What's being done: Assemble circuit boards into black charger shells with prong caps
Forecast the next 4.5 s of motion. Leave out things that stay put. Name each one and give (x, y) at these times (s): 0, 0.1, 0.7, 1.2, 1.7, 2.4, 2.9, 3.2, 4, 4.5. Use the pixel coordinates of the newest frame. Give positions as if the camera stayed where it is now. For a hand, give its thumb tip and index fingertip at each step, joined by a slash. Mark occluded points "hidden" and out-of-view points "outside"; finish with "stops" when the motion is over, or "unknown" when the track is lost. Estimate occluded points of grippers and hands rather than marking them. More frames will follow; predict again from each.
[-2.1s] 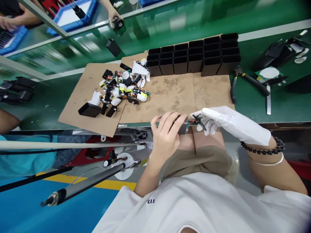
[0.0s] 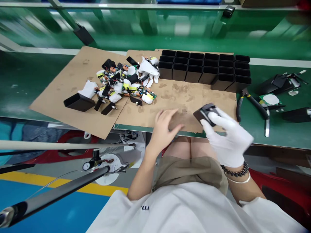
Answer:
black charger shell: (202, 115) (199, 111) (209, 112) (213, 113) (209, 114) (217, 112) (227, 111) (231, 117) (266, 87) (243, 11)
left hand: (182, 123)/(179, 110) (169, 118)/(165, 108) (201, 117)/(206, 101) (202, 115)/(206, 106) (199, 116)/(205, 107) (185, 113)/(185, 111) (196, 107)/(195, 104) (210, 100)/(215, 98) (158, 114)/(163, 111) (156, 115)/(161, 113)
right hand: (201, 120)/(202, 112) (203, 118)/(203, 112) (201, 119)/(203, 110) (203, 119)/(205, 110) (201, 119)/(199, 112) (207, 115)/(206, 106) (208, 112)/(207, 104) (209, 114)/(209, 105) (233, 102)/(222, 102) (235, 7)/(242, 0)

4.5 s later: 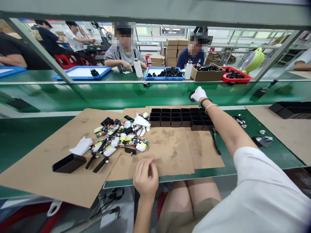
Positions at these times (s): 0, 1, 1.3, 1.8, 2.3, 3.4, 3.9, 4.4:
black charger shell: (192, 96) (158, 127) stops
black charger shell: (208, 126) (208, 132) (164, 165) (132, 178) (148, 176) (191, 204) (196, 215) (198, 218)
circuit board with prong cap: (137, 148) (137, 148) (137, 148) (142, 145) (159, 146) (213, 205) (220, 216) (221, 220)
left hand: (150, 164)/(154, 160) (161, 166)/(162, 160) (172, 168)/(161, 153) (145, 178)/(129, 169) (160, 177)/(145, 165) (211, 217)/(195, 181) (220, 229)/(203, 187) (219, 230)/(205, 189)
right hand: (189, 90)/(192, 87) (209, 138)/(210, 138) (170, 165)/(168, 163) (147, 148)/(147, 142) (163, 156)/(158, 153) outside/(223, 218) (225, 220)/(207, 204) (229, 226)/(208, 205)

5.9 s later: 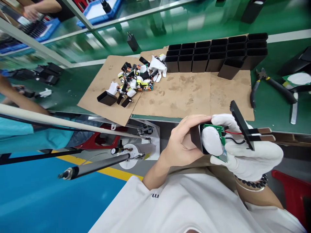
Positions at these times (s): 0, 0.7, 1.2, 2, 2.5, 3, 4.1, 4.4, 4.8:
black charger shell: (198, 138) (199, 136) (197, 131) (193, 113) (211, 109) (203, 108) (204, 107) (204, 106) (209, 102)
circuit board with prong cap: (220, 138) (212, 131) (207, 126) (204, 109) (221, 109) (215, 106) (211, 101) (209, 102) (217, 100)
left hand: (215, 150)/(212, 120) (211, 160)/(208, 121) (211, 146)/(201, 116) (189, 117)/(200, 102) (203, 111)/(218, 99) (199, 111)/(210, 96) (207, 111)/(208, 95) (207, 110)/(206, 94) (186, 112)/(185, 100)

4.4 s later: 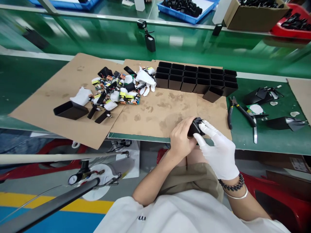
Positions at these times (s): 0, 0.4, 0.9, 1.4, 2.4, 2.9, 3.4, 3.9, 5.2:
black charger shell: (194, 128) (200, 127) (192, 130) (194, 131) (192, 128) (188, 127) (190, 129) (191, 127) (189, 136)
circuit board with prong cap: (199, 125) (207, 125) (196, 129) (196, 130) (195, 128) (194, 127) (196, 128) (195, 125) (195, 134)
left hand: (196, 132)/(196, 118) (176, 133)/(175, 120) (182, 135)/(181, 119) (194, 131)/(196, 124) (195, 136)/(189, 123) (193, 129)/(187, 122) (195, 131)/(190, 123) (196, 129)/(193, 122) (187, 139)/(193, 133)
right hand: (196, 133)/(197, 123) (196, 131)/(196, 122) (191, 133)/(189, 126) (189, 135)/(193, 120) (196, 131)/(196, 120) (196, 132)/(195, 121) (198, 133)/(209, 114) (197, 133)/(198, 120) (204, 140)/(197, 129)

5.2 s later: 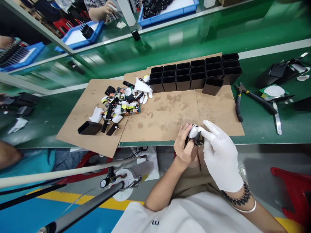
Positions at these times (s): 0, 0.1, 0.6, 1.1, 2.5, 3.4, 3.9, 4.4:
black charger shell: (191, 136) (192, 135) (193, 134) (191, 136) (189, 134) (202, 125) (202, 124) (206, 121)
circuit board with prong cap: (196, 134) (196, 135) (194, 133) (193, 133) (191, 132) (204, 123) (205, 122) (212, 119)
left hand: (190, 140)/(195, 132) (191, 141)/(196, 134) (195, 140)/(194, 142) (199, 139)/(186, 123) (182, 138)/(182, 130) (199, 122)/(203, 117) (199, 120)/(199, 113) (189, 123)/(183, 112)
right hand: (207, 139)/(196, 128) (208, 138)/(197, 129) (221, 135)/(224, 115) (197, 136)/(191, 128) (192, 135)/(186, 131) (201, 129)/(197, 123) (201, 128)/(196, 125) (204, 125)/(202, 121)

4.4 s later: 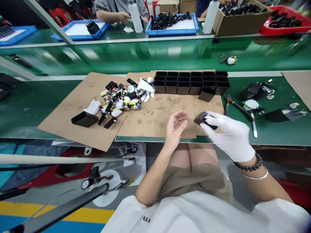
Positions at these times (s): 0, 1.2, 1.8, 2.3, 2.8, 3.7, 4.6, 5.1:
black charger shell: (203, 120) (200, 123) (195, 122) (194, 133) (192, 132) (191, 117) stops
circuit board with prong cap: (207, 118) (202, 122) hidden hidden hidden hidden hidden hidden
circuit board with yellow transformer and prong cap: (230, 60) (230, 60) (230, 60) (230, 60) (230, 60) (176, 61) hidden hidden
left hand: (188, 120)/(183, 112) (195, 121)/(195, 118) (195, 115)/(188, 116) (191, 114)/(188, 133) (186, 114)/(189, 128) (176, 65)/(176, 56) (164, 59)/(163, 53) (173, 110)/(171, 97)
right hand: (200, 123)/(199, 120) (198, 125)/(196, 119) (201, 122)/(201, 113) (196, 134)/(192, 132) (199, 131)/(188, 131) (190, 118)/(189, 114) (189, 117)/(188, 114) (188, 118)/(189, 114)

